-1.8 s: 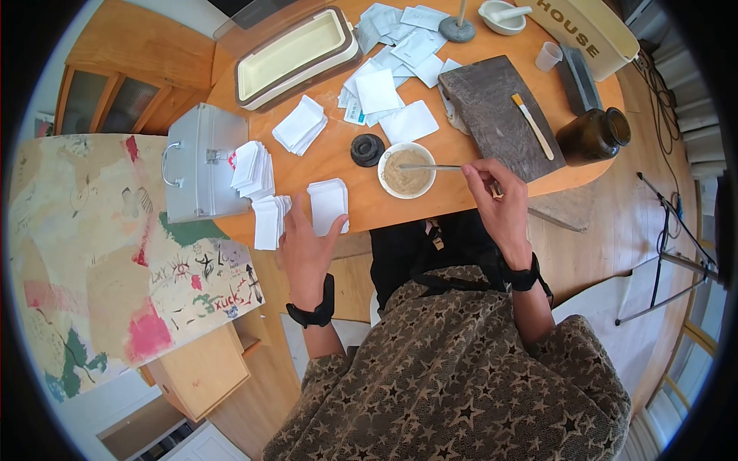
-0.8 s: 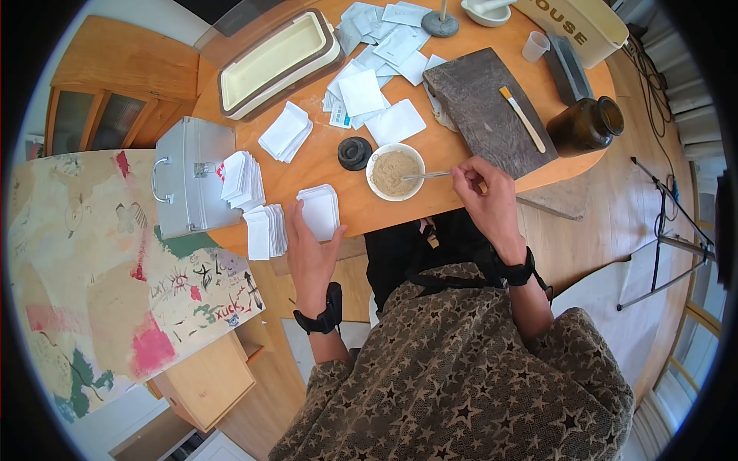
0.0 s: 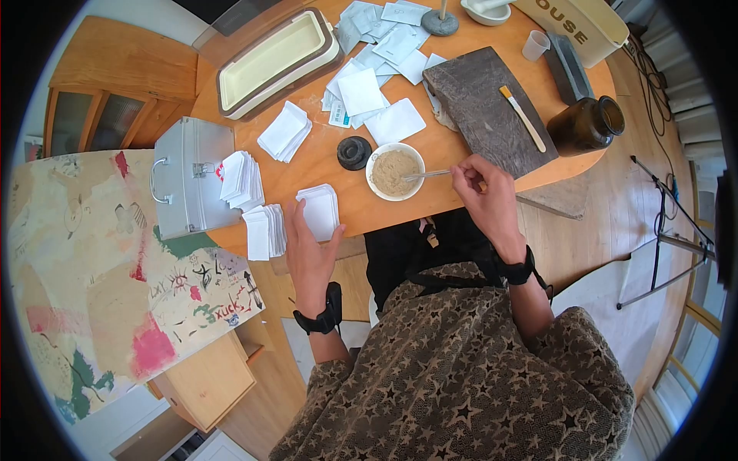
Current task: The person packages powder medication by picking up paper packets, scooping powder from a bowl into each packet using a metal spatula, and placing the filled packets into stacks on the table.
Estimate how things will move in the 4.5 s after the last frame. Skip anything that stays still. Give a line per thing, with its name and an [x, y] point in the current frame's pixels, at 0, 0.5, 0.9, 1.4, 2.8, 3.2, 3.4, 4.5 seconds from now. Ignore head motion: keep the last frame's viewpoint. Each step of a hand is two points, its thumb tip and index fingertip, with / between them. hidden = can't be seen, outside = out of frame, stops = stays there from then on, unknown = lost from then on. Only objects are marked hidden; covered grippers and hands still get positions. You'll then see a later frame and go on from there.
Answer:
metal spatula: [429, 174] [429, 173] [432, 176] [444, 175] [426, 171] [422, 172] [415, 182] [421, 169]
white paper packet: [283, 130] [283, 130] [283, 130] [287, 126] [372, 182] [375, 183] [373, 180] [302, 212]
left hand: [340, 228]/[301, 200] [336, 224]/[295, 195] [294, 160]/[265, 135] [292, 141]/[273, 115] [375, 207]/[351, 164] [380, 209]/[356, 164] [381, 209]/[353, 166] [322, 223]/[282, 200]
right hand: [453, 171]/[462, 175] [453, 169]/[461, 175] [456, 171]/[464, 177] [470, 172]/[478, 178] [454, 171]/[461, 177] [452, 173]/[459, 177] [440, 190]/[443, 185] [454, 174]/[458, 173]

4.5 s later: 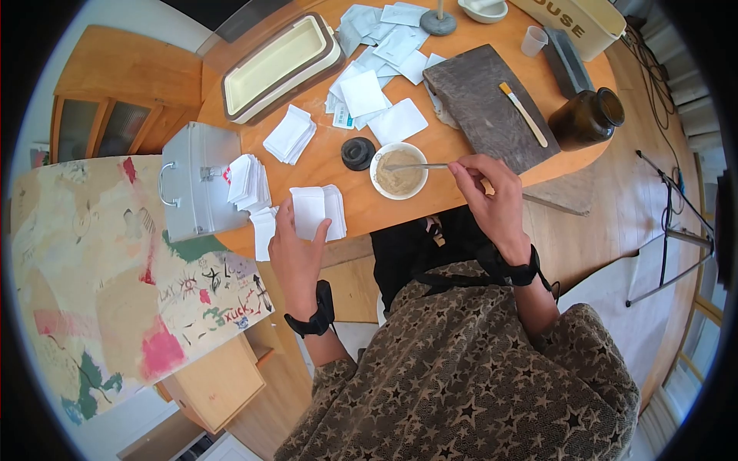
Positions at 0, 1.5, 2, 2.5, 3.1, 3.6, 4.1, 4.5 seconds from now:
metal spatula: [422, 166] [428, 168] [430, 169] [430, 167] [432, 172] [435, 172] [437, 171] [432, 162]
white paper packet: [308, 212] [324, 214] [324, 214] [324, 214] [324, 214] [324, 214] [324, 214] hidden
white paper packet: [288, 134] [288, 134] [288, 134] [288, 134] [288, 134] [293, 131] [297, 134] [347, 176]
left hand: [327, 222]/[288, 200] [339, 227]/[307, 210] [340, 227]/[309, 210] [339, 225]/[308, 207] [290, 152]/[267, 133] [296, 142]/[275, 118] [306, 151]/[281, 124] [356, 196]/[329, 163]

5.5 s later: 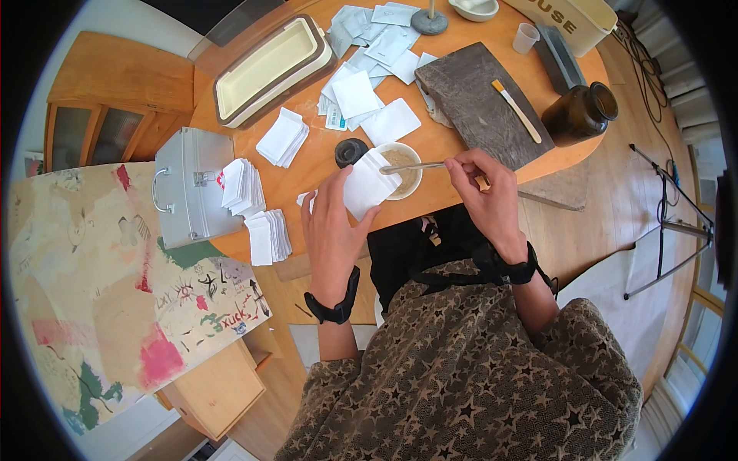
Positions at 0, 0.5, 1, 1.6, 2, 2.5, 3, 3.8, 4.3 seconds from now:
white paper packet: [370, 183] [379, 179] [371, 174] [305, 211] [316, 216] stops
left hand: [374, 211]/[347, 170] [386, 206]/[358, 163] [380, 199]/[348, 158] [320, 224]/[283, 202] [329, 223]/[293, 210] [331, 227]/[298, 214] [333, 228]/[303, 214] [295, 176]/[271, 158] [290, 147]/[266, 124]

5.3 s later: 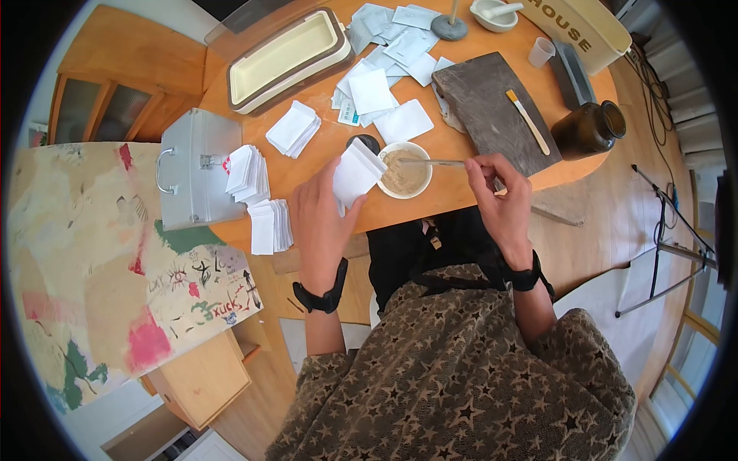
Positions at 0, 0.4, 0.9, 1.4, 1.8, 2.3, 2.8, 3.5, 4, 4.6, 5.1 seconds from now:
metal spatula: [436, 161] [430, 166] [428, 167] [424, 171] [428, 170] [436, 157] [429, 164] [434, 168] stops
white paper packet: [357, 173] [376, 181] [385, 178] [385, 175] [384, 172] [360, 174] [314, 209] [328, 209] stops
left hand: [359, 200]/[335, 161] [372, 209]/[353, 167] [382, 207]/[361, 163] [390, 201]/[364, 155] [389, 198]/[363, 154] [372, 198]/[339, 160] [328, 222]/[298, 211] [345, 233]/[326, 222] [340, 232]/[325, 221] [335, 227]/[317, 214] [310, 189]/[291, 175]
right hand: [468, 166]/[473, 169] [460, 168]/[466, 173] [458, 167]/[463, 173] [449, 180]/[453, 177] [452, 175]/[456, 172] [472, 163]/[476, 165] [462, 167]/[466, 168] stops

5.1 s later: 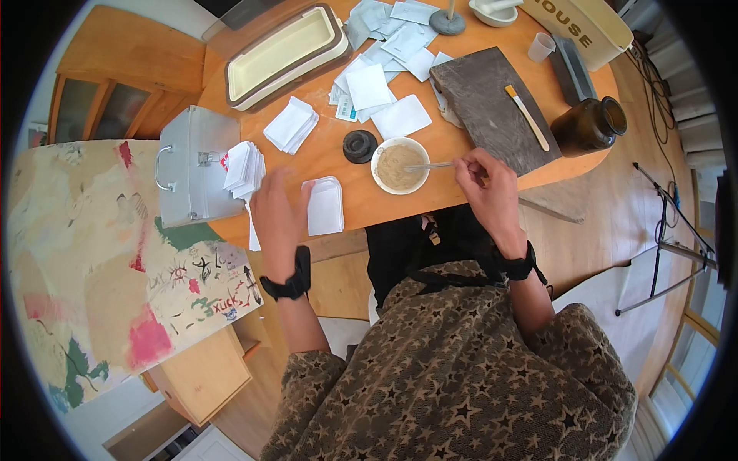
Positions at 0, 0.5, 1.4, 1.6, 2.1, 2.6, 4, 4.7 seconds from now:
white paper packet: [289, 124] [293, 123] [291, 119] [292, 124] [340, 182] [367, 189] [378, 184] [396, 151]
left hand: [307, 185]/[288, 172] [295, 133]/[275, 120] [297, 133]/[275, 120] [299, 143]/[277, 128] [346, 202]/[320, 176] [369, 216]/[346, 182] [381, 214]/[355, 175] [400, 179]/[377, 134]
right hand: [456, 162]/[463, 169] [465, 164]/[472, 171] [463, 164]/[471, 172] [463, 163]/[472, 171] [471, 162]/[475, 167] [468, 164]/[474, 172] [460, 165]/[468, 174] [451, 174]/[457, 169]

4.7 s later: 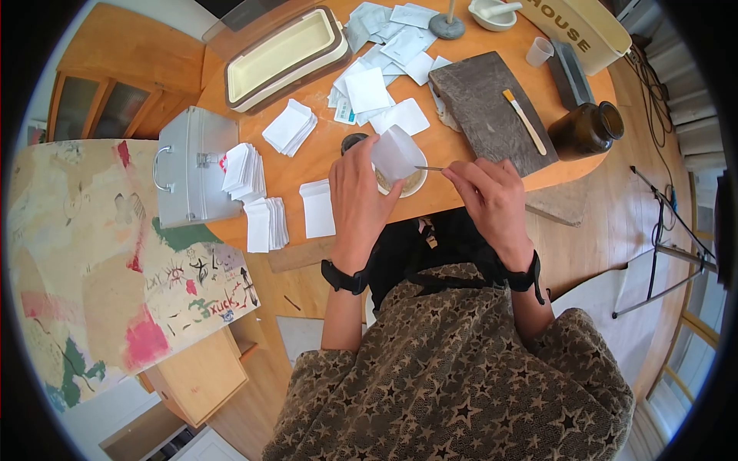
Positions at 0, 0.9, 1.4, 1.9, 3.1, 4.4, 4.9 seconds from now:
white paper packet: [394, 154] [377, 159] [314, 193] [315, 208] stops
left hand: [398, 182]/[375, 137] [385, 188]/[355, 147] [332, 212]/[294, 184] [329, 224]/[295, 207] [342, 230]/[318, 216] [318, 214]/[312, 230] [315, 214]/[313, 229]
right hand: [449, 177]/[454, 173] [463, 165]/[468, 162] [463, 165]/[468, 166] [454, 170]/[460, 174] [455, 169]/[462, 174] [451, 159]/[459, 165] [450, 159]/[458, 165]

